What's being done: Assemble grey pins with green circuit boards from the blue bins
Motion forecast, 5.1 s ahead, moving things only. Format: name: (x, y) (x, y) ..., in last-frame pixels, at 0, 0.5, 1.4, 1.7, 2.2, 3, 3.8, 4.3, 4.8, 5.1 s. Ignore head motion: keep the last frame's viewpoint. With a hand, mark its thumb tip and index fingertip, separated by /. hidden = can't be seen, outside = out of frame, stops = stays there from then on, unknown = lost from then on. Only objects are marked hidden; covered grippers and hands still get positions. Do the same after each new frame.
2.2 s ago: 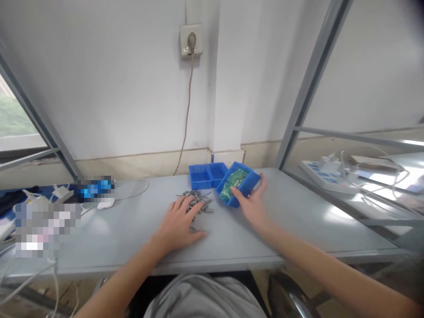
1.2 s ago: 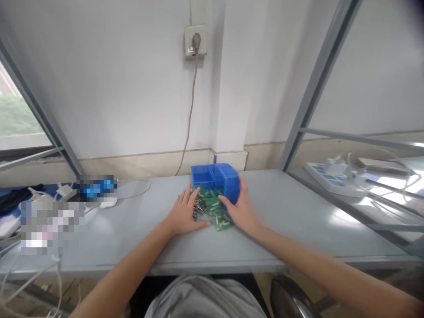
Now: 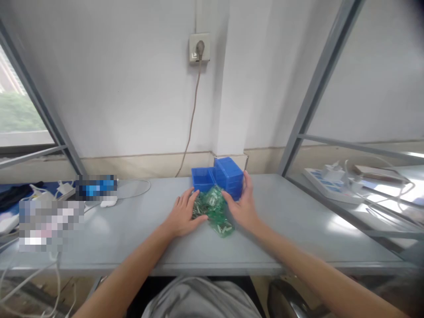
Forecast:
blue plastic bin: (229, 178) (219, 172) (204, 162) (183, 170) (183, 178) (185, 179) (185, 178) (187, 175) stops
small green circuit board: hidden hidden hidden hidden hidden hidden hidden (208, 197) (202, 191) (200, 186)
left hand: (207, 217)/(199, 191) (207, 218)/(206, 197) (199, 179)/(194, 177) (182, 180)/(177, 178) (181, 187)/(177, 185) (182, 187)/(180, 186) (180, 180)/(175, 174) (185, 180)/(186, 179) (201, 195)/(201, 195) (200, 191)/(202, 192)

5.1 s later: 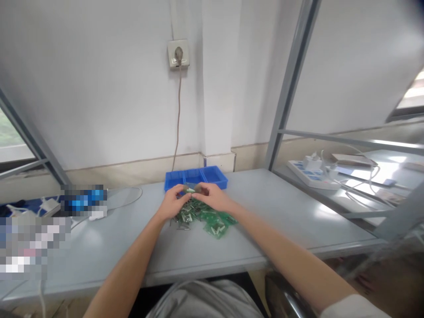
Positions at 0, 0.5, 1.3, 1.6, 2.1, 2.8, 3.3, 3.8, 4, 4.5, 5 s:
small green circuit board: (190, 189) (190, 189) (191, 188) (190, 188) (191, 191) (190, 195) (189, 196) (189, 193) (186, 190) (175, 183) (175, 183)
left hand: (190, 194)/(193, 194) (190, 193)/(190, 197) (191, 195)/(186, 200) (190, 193)/(188, 195) (184, 189)/(188, 187) (190, 191)/(185, 180) (186, 189)/(186, 187) (191, 196)/(188, 185) (184, 188)/(178, 180) (165, 180)/(165, 180) (174, 187)/(171, 184)
right hand: (192, 195)/(195, 196) (193, 194)/(196, 197) (193, 195)/(196, 197) (193, 192)/(196, 195) (199, 191)/(192, 179) (191, 192)/(192, 196) (192, 193)/(194, 197) (193, 189)/(193, 192) (194, 186)/(194, 187) (199, 193)/(201, 191) (198, 198)/(200, 197)

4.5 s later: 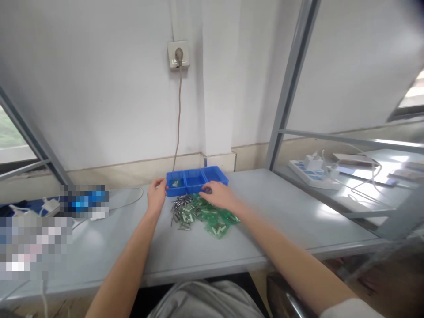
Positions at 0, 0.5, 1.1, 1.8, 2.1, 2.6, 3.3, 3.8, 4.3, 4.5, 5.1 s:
small green circuit board: hidden (202, 200) (196, 185) (188, 188) (189, 187) (189, 188) (190, 187) (192, 197) (195, 185) (193, 178) (176, 183)
left hand: (165, 180)/(166, 181) (175, 188)/(172, 185) (192, 193)/(188, 184) (190, 192)/(190, 194) (191, 191)/(189, 196) (190, 192)/(188, 196) (188, 189)/(187, 190) (183, 191)/(186, 193) (169, 180)/(172, 186) (163, 181)/(164, 188) (167, 186)/(167, 185)
right hand: (200, 194)/(202, 192) (198, 199)/(201, 198) (201, 180)/(199, 184) (193, 190)/(191, 192) (192, 190)/(191, 193) (192, 192)/(194, 196) (196, 187)/(193, 185) (197, 190)/(196, 195) (194, 174)/(198, 183) (196, 168)/(200, 176) (194, 188)/(189, 186)

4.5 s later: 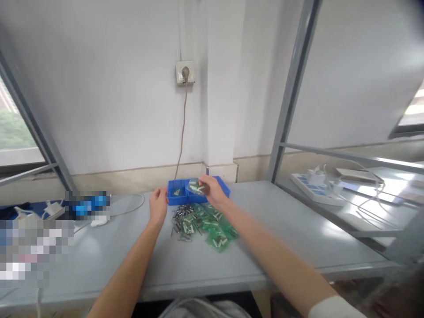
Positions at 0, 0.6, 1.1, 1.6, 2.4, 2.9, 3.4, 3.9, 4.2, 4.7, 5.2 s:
small green circuit board: (196, 187) (179, 191) (179, 191) hidden hidden hidden hidden hidden hidden hidden hidden
small green circuit board: hidden hidden (199, 210) (196, 195) (186, 194) stops
left hand: (167, 188)/(167, 196) (169, 194)/(169, 193) (172, 194)/(171, 192) (182, 193)/(182, 194) (187, 196)/(186, 199) (185, 197)/(185, 199) (188, 199)/(188, 199) (187, 200)/(186, 202) (184, 200)/(183, 189) (182, 202)/(184, 192) (183, 199)/(181, 189)
right hand: (199, 178)/(203, 186) (196, 197)/(191, 195) (199, 212)/(193, 205) (200, 189)/(197, 190) (188, 196)/(189, 195) (186, 199)/(187, 198) (189, 198)/(188, 198) (188, 199)/(188, 200) (189, 200)/(189, 200) (187, 201)/(184, 201) (188, 198)/(187, 197)

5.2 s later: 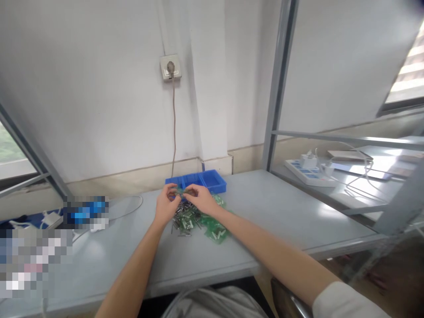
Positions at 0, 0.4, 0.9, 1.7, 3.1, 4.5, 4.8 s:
left hand: (179, 196)/(177, 186) (181, 195)/(177, 187) (183, 193)/(178, 185) (182, 193)/(181, 196) (175, 192)/(179, 185) (158, 183)/(162, 185) (159, 188)/(162, 189)
right hand: (184, 195)/(183, 194) (184, 196)/(184, 198) (184, 194)/(186, 195) (183, 192)/(184, 195) (190, 186)/(185, 185) (184, 195)/(187, 198) (186, 188)/(185, 189)

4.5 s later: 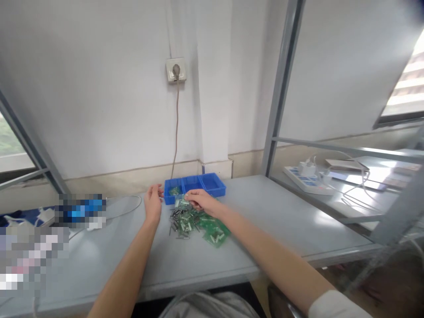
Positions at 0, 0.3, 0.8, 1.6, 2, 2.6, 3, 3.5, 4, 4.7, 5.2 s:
small green circuit board: (182, 201) (174, 190) (174, 190) (174, 190) (174, 190) hidden hidden hidden hidden hidden hidden
small green circuit board: hidden hidden hidden hidden (196, 200) (185, 194) (183, 193) (183, 193) (184, 191) stops
left hand: (158, 184)/(162, 186) (159, 188)/(161, 190) (171, 200)/(172, 195) (173, 197)/(169, 191) (174, 196)/(171, 190) (186, 198)/(182, 204) (184, 198)/(183, 199) (186, 199)/(183, 200) (185, 197)/(183, 197) (183, 195)/(182, 197) (182, 194)/(180, 200)
right hand: (183, 197)/(187, 200) (186, 190)/(184, 191) (187, 207)/(185, 207) (200, 221)/(187, 208) (200, 202)/(191, 201) (188, 190)/(186, 184) (185, 196)/(187, 196) (185, 197)/(185, 197) (184, 198)/(187, 200) stops

